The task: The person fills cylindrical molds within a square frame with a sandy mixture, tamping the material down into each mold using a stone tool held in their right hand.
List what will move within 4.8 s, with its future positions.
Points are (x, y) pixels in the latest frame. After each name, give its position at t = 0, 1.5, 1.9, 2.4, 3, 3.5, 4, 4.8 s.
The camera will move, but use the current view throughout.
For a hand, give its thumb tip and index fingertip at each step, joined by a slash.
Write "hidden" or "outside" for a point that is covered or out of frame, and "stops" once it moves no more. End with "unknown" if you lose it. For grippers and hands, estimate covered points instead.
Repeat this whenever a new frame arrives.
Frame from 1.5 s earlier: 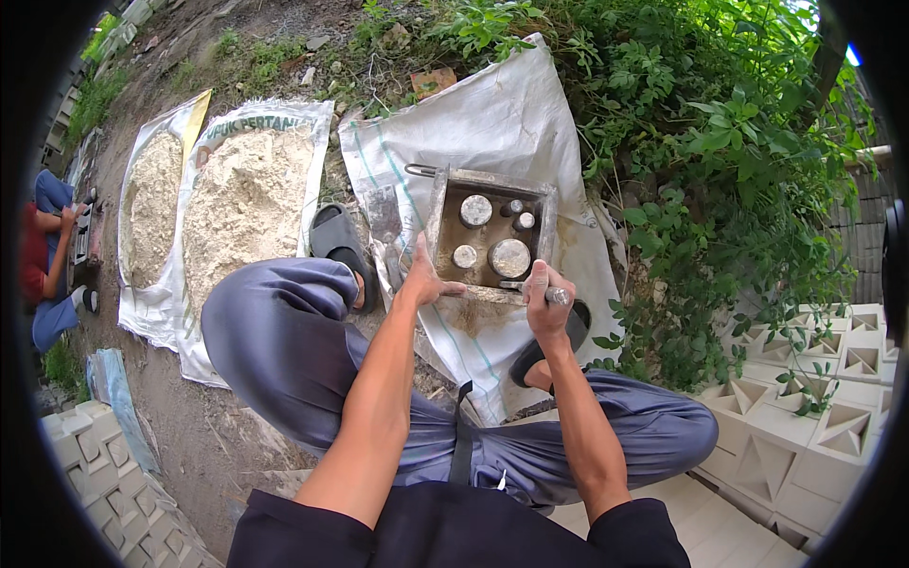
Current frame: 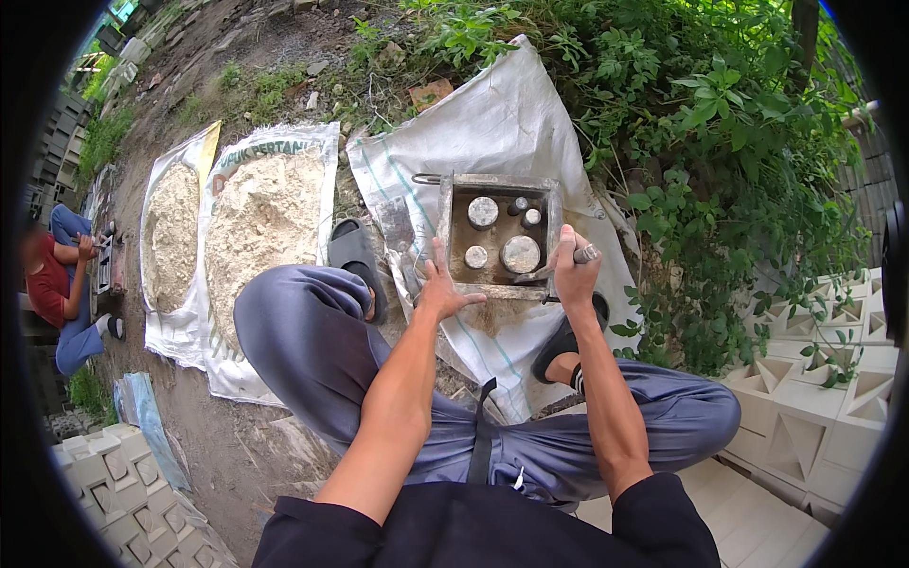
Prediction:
metal hand tamper: (562, 263) (554, 270) (571, 268) (540, 273) (568, 280) (555, 263) (565, 263) (508, 287)
right hand: (567, 231)/(560, 259) (558, 236)/(549, 268) (572, 228)/(562, 258) (545, 241)/(542, 263) (570, 239)/(562, 265) (555, 236)/(554, 261) (559, 234)/(558, 258) (505, 250)/(503, 270)

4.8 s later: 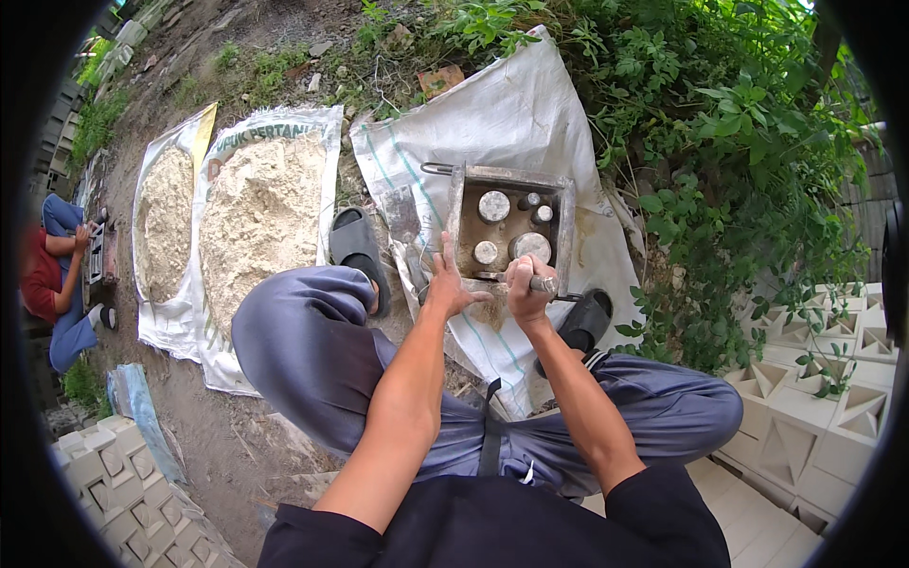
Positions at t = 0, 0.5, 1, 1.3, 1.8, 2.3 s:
metal hand tamper: (523, 287) (513, 268) (532, 253) (525, 250) (556, 230) (543, 224)
right hand: (521, 250)/(517, 269) (512, 243)/(509, 267) (558, 226)/(554, 260) (523, 219)/(526, 251) (575, 194)/(581, 232) (562, 190)/(560, 219)

